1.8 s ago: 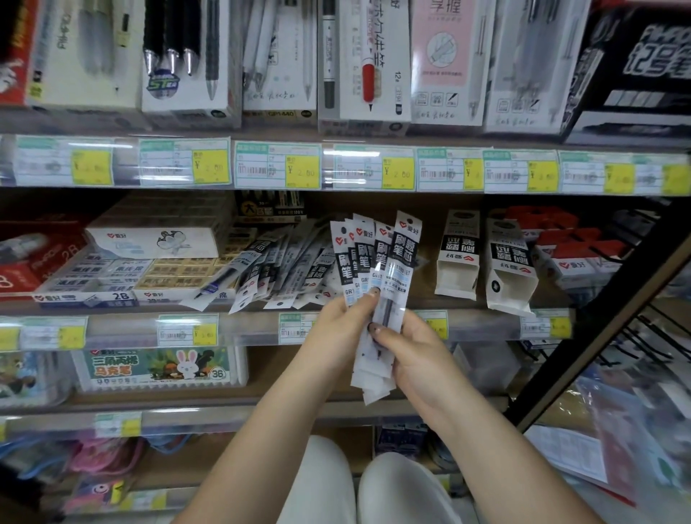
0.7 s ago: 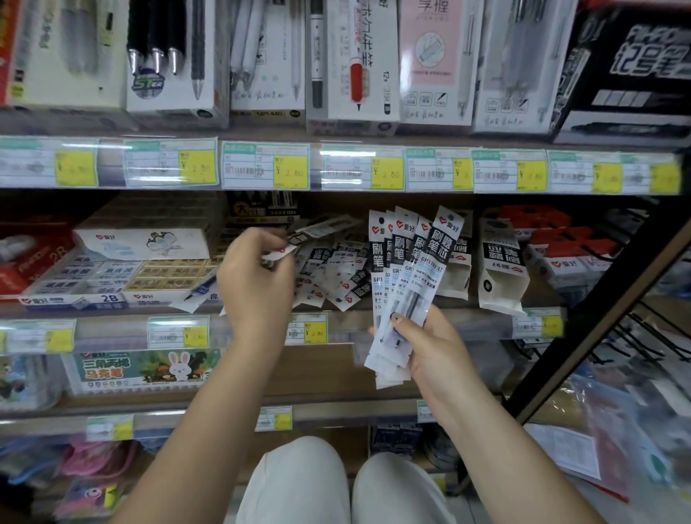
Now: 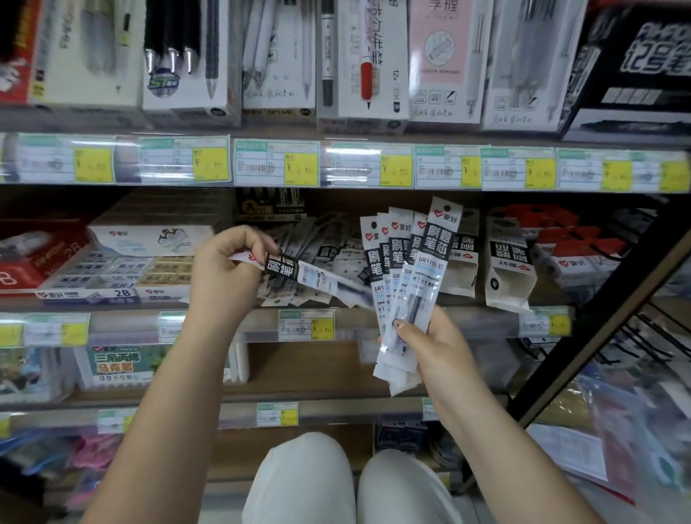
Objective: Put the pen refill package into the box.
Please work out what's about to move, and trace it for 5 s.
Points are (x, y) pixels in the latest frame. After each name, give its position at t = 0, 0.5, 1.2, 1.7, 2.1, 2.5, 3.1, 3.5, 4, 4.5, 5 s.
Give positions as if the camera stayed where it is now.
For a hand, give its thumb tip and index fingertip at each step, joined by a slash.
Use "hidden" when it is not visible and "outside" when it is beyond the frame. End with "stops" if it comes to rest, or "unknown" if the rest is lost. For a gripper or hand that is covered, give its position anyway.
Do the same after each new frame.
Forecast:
bunch of pen refill packages: (410, 286) (368, 303) (380, 301) (372, 301) (373, 303) (374, 302) (364, 296) (362, 295) (360, 297) (328, 299) (306, 300)
pen refill package: (308, 277) (323, 308) (341, 282) (328, 291) (330, 292) (332, 294) (327, 296) (326, 295) (323, 297) hidden hidden
left hand: (247, 269)/(263, 264) (303, 279)/(311, 278) (348, 283)/(375, 286) (341, 283)/(370, 291) (327, 283)/(355, 293) (346, 292)/(369, 291) (358, 289)/(378, 286) (362, 290)/(377, 283) (370, 297)/(378, 288) (359, 309)/(363, 301) (323, 279)/(328, 285)
right hand: (396, 320)/(389, 298) (364, 347)/(349, 330) (366, 329)/(356, 308) (357, 332)/(349, 306) (358, 334)/(351, 306) (359, 335)/(354, 304) (356, 336)/(349, 311) (355, 338)/(347, 312) (353, 340)/(347, 311) (334, 344)/(339, 301) (335, 276)/(357, 306)

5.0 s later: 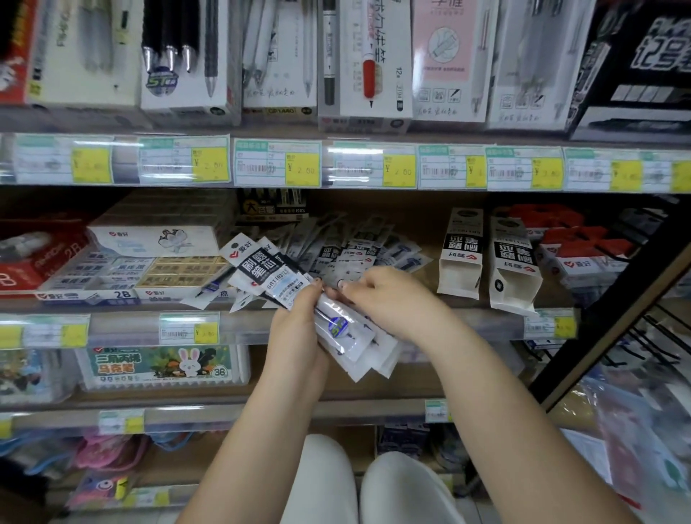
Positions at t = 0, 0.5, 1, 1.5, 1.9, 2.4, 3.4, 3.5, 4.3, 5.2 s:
bunch of pen refill packages: (308, 303) (293, 290) (298, 297) (295, 316) (338, 356) (306, 325) (305, 308) (306, 307) (304, 309) (338, 325)
pen refill package: hidden hidden hidden (375, 254) (339, 343) (305, 313) (303, 298) (303, 297) (301, 299) (335, 316)
pen refill package: hidden hidden hidden hidden hidden hidden (374, 250) (374, 252) (373, 230) (405, 312)
left hand: (325, 281)/(330, 286) (312, 263)/(312, 275) (317, 270)/(318, 283) (314, 284)/(309, 290) (354, 287)/(371, 329) (332, 303)/(326, 305) (327, 284)/(323, 292) (328, 284)/(322, 291) (326, 284)/(319, 290) (368, 303)/(372, 308)
right hand: (337, 277)/(359, 308) (352, 246)/(348, 223) (385, 221)/(371, 213) (430, 234)/(451, 224) (368, 268)/(383, 262) (354, 265)/(356, 238) (384, 247)/(390, 249) (380, 258)/(395, 260) (401, 236)/(415, 251) (390, 240)/(412, 241)

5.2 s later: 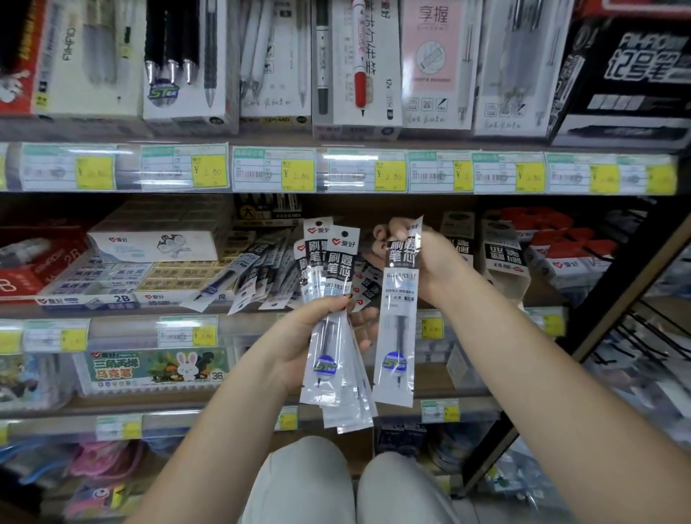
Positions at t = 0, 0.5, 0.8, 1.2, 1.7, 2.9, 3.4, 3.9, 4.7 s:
bunch of pen refill packages: (334, 324) (339, 343) (336, 344) (298, 319) (300, 314) (317, 279) (327, 277) (353, 266) (332, 274)
pen refill package: (398, 311) (347, 327) (333, 337) (295, 311) (298, 306) hidden hidden hidden hidden
pen refill package: hidden hidden hidden hidden (394, 242) (393, 238) (388, 229) (386, 213) (373, 257)
pen refill package: hidden hidden hidden hidden hidden (386, 341) (355, 361) (349, 446) (349, 446)
left hand: (363, 303)/(366, 308) (342, 275)/(370, 316) (362, 329)/(368, 319) (322, 300)/(329, 288) (324, 296)/(329, 284) (342, 281)/(346, 278) (355, 262)/(354, 259) (377, 258)/(380, 250) (356, 258)/(360, 243)
right hand: (383, 242)/(404, 242) (356, 251)/(367, 253) (335, 259)/(332, 253) (357, 276)/(359, 245) (392, 265)/(366, 246) (426, 200)/(429, 183) (424, 209)/(423, 198) (410, 205)/(412, 191) (360, 229)/(361, 225)

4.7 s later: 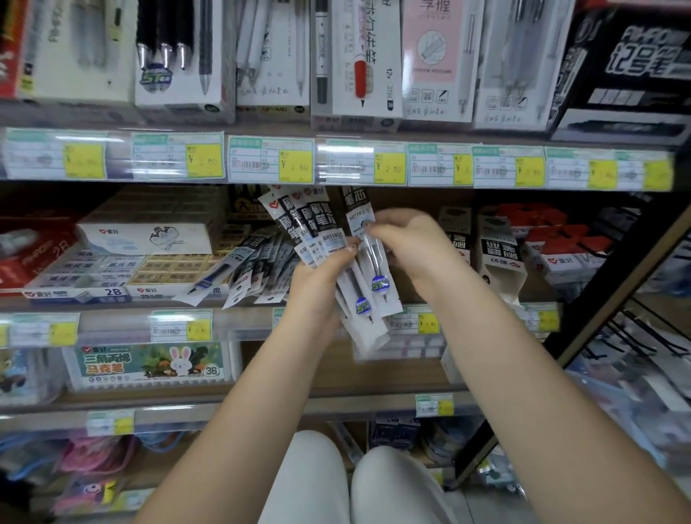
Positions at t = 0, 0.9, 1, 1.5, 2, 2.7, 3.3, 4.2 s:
bunch of pen refill packages: (329, 268) (297, 283) (292, 281) (294, 281) (306, 289) (324, 296) (357, 324) (379, 341)
pen refill package: (370, 251) (300, 270) (296, 269) (298, 268) (316, 272) (336, 281) hidden hidden
pen refill package: hidden hidden hidden hidden (369, 245) (406, 252) (399, 325) (393, 336)
left hand: (353, 252)/(357, 237) (315, 265)/(318, 270) (312, 263)/(311, 268) (316, 258)/(311, 264) (331, 266)/(332, 270) (351, 282)/(355, 274) (396, 315)/(396, 309) (413, 346)/(429, 331)
right hand: (358, 223)/(359, 218) (354, 243)/(344, 236) (376, 255)/(353, 238) (379, 254)/(348, 236) (394, 254)/(376, 241) (431, 191)/(418, 189) (417, 249)/(405, 246) (368, 283)/(365, 273)

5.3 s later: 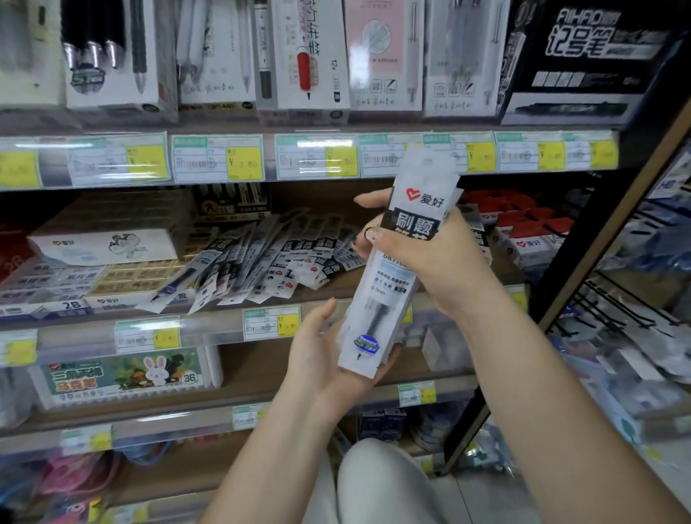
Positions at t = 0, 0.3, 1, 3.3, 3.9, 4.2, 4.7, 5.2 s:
bunch of pen refill packages: (395, 263) (373, 240) (453, 187) hidden (410, 281) (412, 295) (401, 299) (418, 306)
pen refill package: (395, 268) (372, 251) (449, 200) hidden (408, 296) (410, 308) (400, 324) (406, 338)
open white and black refill box: (411, 228) (411, 228) hidden hidden (396, 442) (401, 440) (403, 435) (402, 433)
left hand: (345, 298)/(380, 302) (357, 290)/(381, 286) (372, 257)/(394, 256) unknown
right hand: (363, 232)/(358, 201) (330, 264)/(337, 231) (406, 209)/(409, 194) unknown

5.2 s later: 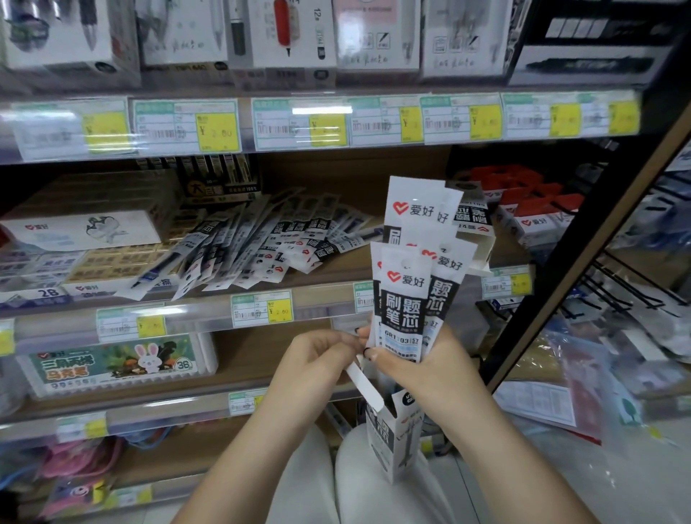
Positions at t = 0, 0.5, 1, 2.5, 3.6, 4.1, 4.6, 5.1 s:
open white and black refill box: (393, 430) (399, 433) (405, 434) (372, 385) (390, 364) (475, 345) (399, 244) (405, 227)
left hand: (351, 343)/(375, 349) (353, 343)/(376, 351) (377, 348)/(375, 374) (361, 319)/(377, 342) (378, 299)/(394, 317) (463, 274)/(496, 254) (463, 290)/(457, 240) (383, 276)/(414, 225)
right hand: (367, 349)/(362, 325) (379, 344)/(379, 317) (372, 360)/(381, 313) (378, 373)/(381, 377) (384, 365)/(379, 303) (453, 302)/(452, 297) (450, 263)/(420, 237) (438, 230)/(425, 212)

